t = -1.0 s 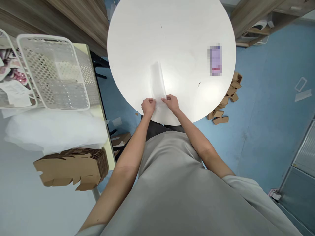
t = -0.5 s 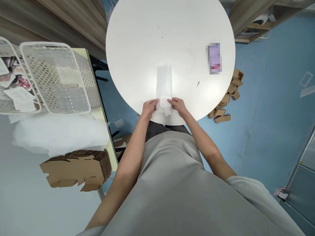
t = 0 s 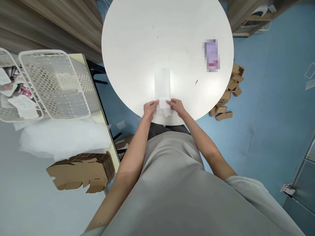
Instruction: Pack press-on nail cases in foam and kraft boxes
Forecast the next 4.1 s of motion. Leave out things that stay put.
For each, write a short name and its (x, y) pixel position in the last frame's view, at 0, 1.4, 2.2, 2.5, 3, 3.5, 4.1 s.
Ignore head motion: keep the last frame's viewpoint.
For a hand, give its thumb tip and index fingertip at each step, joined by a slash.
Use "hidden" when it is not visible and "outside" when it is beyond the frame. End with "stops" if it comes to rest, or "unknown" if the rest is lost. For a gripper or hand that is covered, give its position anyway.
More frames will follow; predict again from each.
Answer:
white foam wrap with nail case: (163, 93) (159, 94) (157, 87) (157, 87) (156, 86) (159, 93) (160, 93)
right hand: (164, 99)/(167, 102) (171, 108)/(162, 101) (163, 99)/(166, 99) (162, 98)/(165, 94) (162, 100)/(158, 91) (162, 104)/(162, 98) (163, 93)/(167, 96)

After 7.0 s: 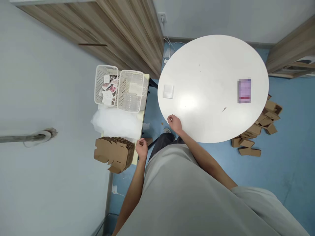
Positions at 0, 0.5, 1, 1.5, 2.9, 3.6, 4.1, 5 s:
kraft cardboard mailer box: (111, 153) (111, 153) (114, 151) (114, 152) (133, 128) (191, 104) (192, 105) (191, 101)
left hand: (144, 141)/(145, 139) (135, 147)/(134, 143) (129, 156)/(125, 153) (126, 157)/(128, 153) (138, 153)/(144, 144) (182, 123)/(193, 119) (183, 125)/(185, 113) (180, 120)/(182, 109)
right hand: (169, 119)/(167, 119) (155, 130)/(155, 131) (143, 149)/(144, 148) (144, 152)/(145, 152) (152, 141)/(153, 127) (212, 117)/(210, 117) (200, 110)/(201, 107) (197, 103)/(202, 94)

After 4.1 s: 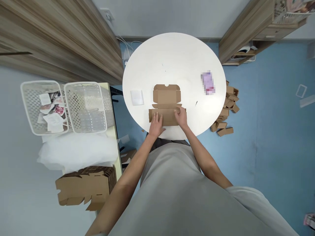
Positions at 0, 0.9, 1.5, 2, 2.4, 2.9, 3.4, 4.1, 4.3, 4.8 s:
kraft cardboard mailer box: (167, 106) (164, 103) (165, 105) (167, 109) (167, 108) (167, 109) (166, 111) stops
left hand: (164, 129)/(162, 116) (158, 124)/(158, 113) (159, 125)/(159, 115) (157, 124)/(154, 111) (156, 121)/(159, 114) (160, 118)/(156, 112) (157, 121)/(157, 121) stops
right hand: (175, 110)/(176, 107) (171, 103)/(173, 93) (170, 100)/(171, 94) (172, 126)/(173, 107) (173, 124)/(172, 107) (172, 124)/(171, 108) (170, 126)/(171, 110) (176, 121)/(177, 121) (173, 119)/(176, 121) (176, 120)/(176, 121)

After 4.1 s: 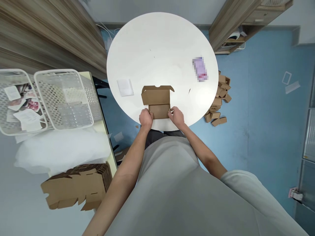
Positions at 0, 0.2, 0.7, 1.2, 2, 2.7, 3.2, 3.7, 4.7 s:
white foam wrap with nail case: (125, 87) (125, 87) (125, 87) (125, 87) (125, 87) (123, 86) (126, 87) (133, 113) (162, 113)
left hand: (149, 113)/(149, 113) (149, 113)/(150, 113) (149, 113)/(150, 113) (149, 113)/(150, 114) (152, 115)/(147, 112) (129, 90)/(118, 87) (130, 89)/(123, 84) (133, 112)/(134, 107) unknown
right hand: (169, 111)/(170, 111) (166, 108)/(169, 110) (170, 110)/(169, 111) (170, 110)/(170, 110) (168, 114)/(171, 112) (177, 113)/(177, 114) (177, 120)/(176, 121) (143, 114)/(145, 113) (164, 113)/(165, 115)

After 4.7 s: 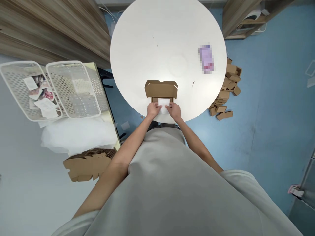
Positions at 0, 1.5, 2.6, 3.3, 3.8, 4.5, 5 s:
kraft cardboard mailer box: (161, 95) (159, 97) (162, 106) (163, 107) stops
right hand: (166, 106)/(167, 108) (166, 95)/(173, 85) (171, 118)/(174, 106) (173, 115)/(173, 112) (171, 114)/(170, 118) (169, 117)/(169, 120) (170, 118)/(170, 116)

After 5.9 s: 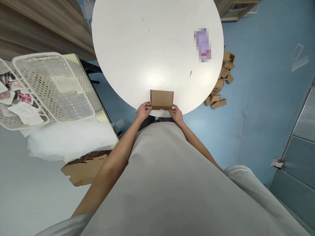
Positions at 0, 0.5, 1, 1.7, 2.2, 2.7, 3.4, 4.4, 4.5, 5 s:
kraft cardboard mailer box: (162, 100) (161, 100) (160, 98) (163, 97) (162, 96) (161, 94) (162, 101) (191, 117) (199, 120) (216, 116)
left hand: (151, 107)/(150, 102) (153, 105)/(153, 107) (150, 105)/(151, 102) (152, 97)/(150, 99) (152, 95)/(150, 90) (151, 94)/(148, 87) (157, 108)/(153, 104) (181, 120)/(180, 120) (188, 120)/(187, 120) (209, 117)/(205, 116)
right hand: (170, 110)/(171, 105) (170, 106)/(168, 109) (169, 107)/(168, 105) (172, 96)/(174, 102) (172, 96)/(174, 100) (172, 97)/(172, 94) (173, 103)/(174, 103) (203, 123)/(202, 121) (210, 126)/(208, 125) (225, 121)/(223, 121)

